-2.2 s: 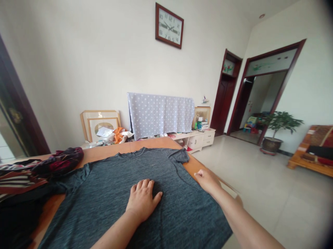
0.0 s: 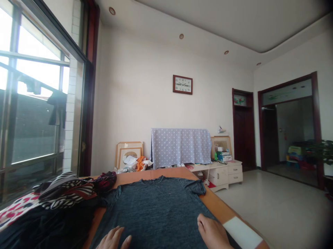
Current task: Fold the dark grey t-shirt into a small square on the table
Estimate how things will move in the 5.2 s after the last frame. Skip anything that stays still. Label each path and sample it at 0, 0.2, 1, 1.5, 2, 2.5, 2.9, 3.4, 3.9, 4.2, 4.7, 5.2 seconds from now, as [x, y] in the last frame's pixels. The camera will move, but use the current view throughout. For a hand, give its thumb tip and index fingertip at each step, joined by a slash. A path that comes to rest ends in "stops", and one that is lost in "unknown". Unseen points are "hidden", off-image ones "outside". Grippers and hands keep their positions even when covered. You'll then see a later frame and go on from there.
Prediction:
dark grey t-shirt: [156, 218] [156, 218] [156, 218] [156, 218] [156, 218] [156, 218] [156, 218] [156, 218] [144, 209] [144, 209] [147, 208] [151, 209]
right hand: [203, 224]/[200, 228] [202, 225]/[201, 228] [204, 229]/[203, 230] [209, 230]/[209, 234] [207, 227]/[207, 231] [182, 223]/[183, 228] [160, 215]/[160, 221] [122, 203]/[121, 207] [104, 211]/[102, 213] [105, 211]/[103, 204] [113, 196]/[111, 199] [114, 190]/[114, 193]

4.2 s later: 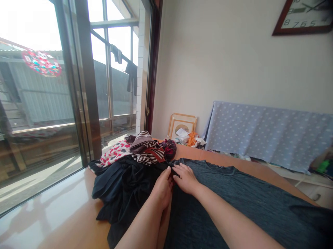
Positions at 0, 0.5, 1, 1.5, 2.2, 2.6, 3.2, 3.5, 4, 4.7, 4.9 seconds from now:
dark grey t-shirt: [234, 209] [238, 209] [241, 211] [240, 219] [237, 221] [236, 221] [235, 222] [236, 227] [235, 227] [231, 221] [230, 225]
left hand: [171, 168]/[174, 167] [180, 172]/[181, 168] [191, 185]/[185, 173] [198, 198]/[197, 193] [198, 199]/[196, 196] [197, 199]/[196, 192] [194, 196]/[196, 191] [185, 193]/[190, 190] [183, 195]/[190, 194] [190, 195]/[191, 195] [190, 196]/[190, 194]
right hand: [175, 177]/[172, 168] [182, 166]/[179, 167] [182, 159]/[182, 162] [210, 173]/[211, 170] [219, 181]/[218, 179] [214, 179]/[216, 178] [217, 180]/[215, 179] [207, 201]/[207, 199] [212, 199]/[208, 199] [247, 226]/[239, 222] [265, 247]/[253, 235]

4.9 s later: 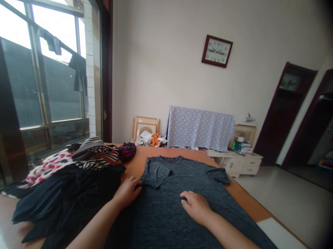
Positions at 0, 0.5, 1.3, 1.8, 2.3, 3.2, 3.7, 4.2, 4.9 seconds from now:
dark grey t-shirt: [177, 201] [177, 201] [177, 201] [177, 201] [177, 192] [179, 192] [176, 187] [177, 190] [182, 190]
left hand: [140, 188]/[141, 186] [141, 190]/[143, 186] [143, 186]/[143, 188] [164, 188]/[162, 186] [165, 189]/[163, 186] stops
right hand: [184, 202]/[180, 198] [185, 202]/[181, 199] [185, 202]/[182, 199] [185, 202]/[181, 198] [222, 168]/[223, 171] [220, 165]/[220, 166] [194, 173]/[194, 174] [206, 169]/[205, 171] [211, 185]/[210, 185]

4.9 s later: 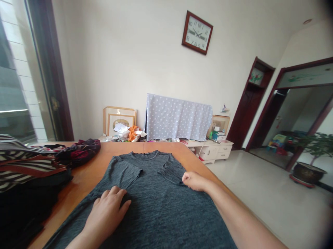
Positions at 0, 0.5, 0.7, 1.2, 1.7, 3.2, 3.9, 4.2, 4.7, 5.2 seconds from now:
dark grey t-shirt: [148, 198] [152, 246] [152, 246] [152, 246] [152, 246] [152, 246] [152, 246] [152, 246] [152, 246] [147, 185]
left hand: [128, 201]/[127, 195] [128, 200]/[125, 196] [130, 200]/[125, 201] [131, 203]/[126, 201] [131, 210]/[127, 202] outside outside [94, 187]/[94, 186] [117, 161]/[119, 155] unknown
right hand: [186, 182]/[185, 182] [184, 195]/[182, 194] [182, 205]/[180, 205] outside outside outside outside [183, 188]/[181, 191] [177, 153]/[176, 153] [168, 158]/[169, 150]

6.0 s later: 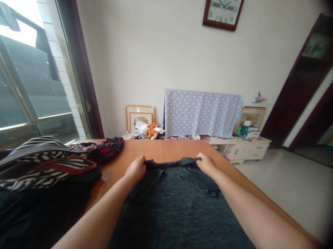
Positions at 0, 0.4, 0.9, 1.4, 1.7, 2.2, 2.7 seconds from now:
dark grey t-shirt: [173, 204] [179, 243] outside outside outside outside outside
left hand: [144, 166]/[146, 164] [131, 199]/[134, 196] outside outside outside unknown
right hand: [199, 162]/[197, 161] [224, 195]/[220, 192] outside outside outside outside unknown

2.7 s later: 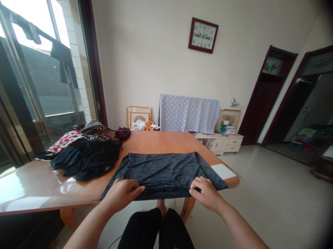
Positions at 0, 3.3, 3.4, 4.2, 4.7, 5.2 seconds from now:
dark grey t-shirt: [164, 175] [166, 151] [166, 151] [163, 153] stops
left hand: [144, 186]/[135, 196] [138, 142]/[138, 140] [138, 142]/[138, 140] [143, 148]/[141, 145] [130, 152]/[130, 154] [136, 159]/[131, 160]
right hand: [193, 189]/[194, 192] [191, 142]/[192, 140] [191, 142]/[192, 140] [180, 148]/[181, 146] [157, 157]/[157, 159] [151, 171]/[151, 168]

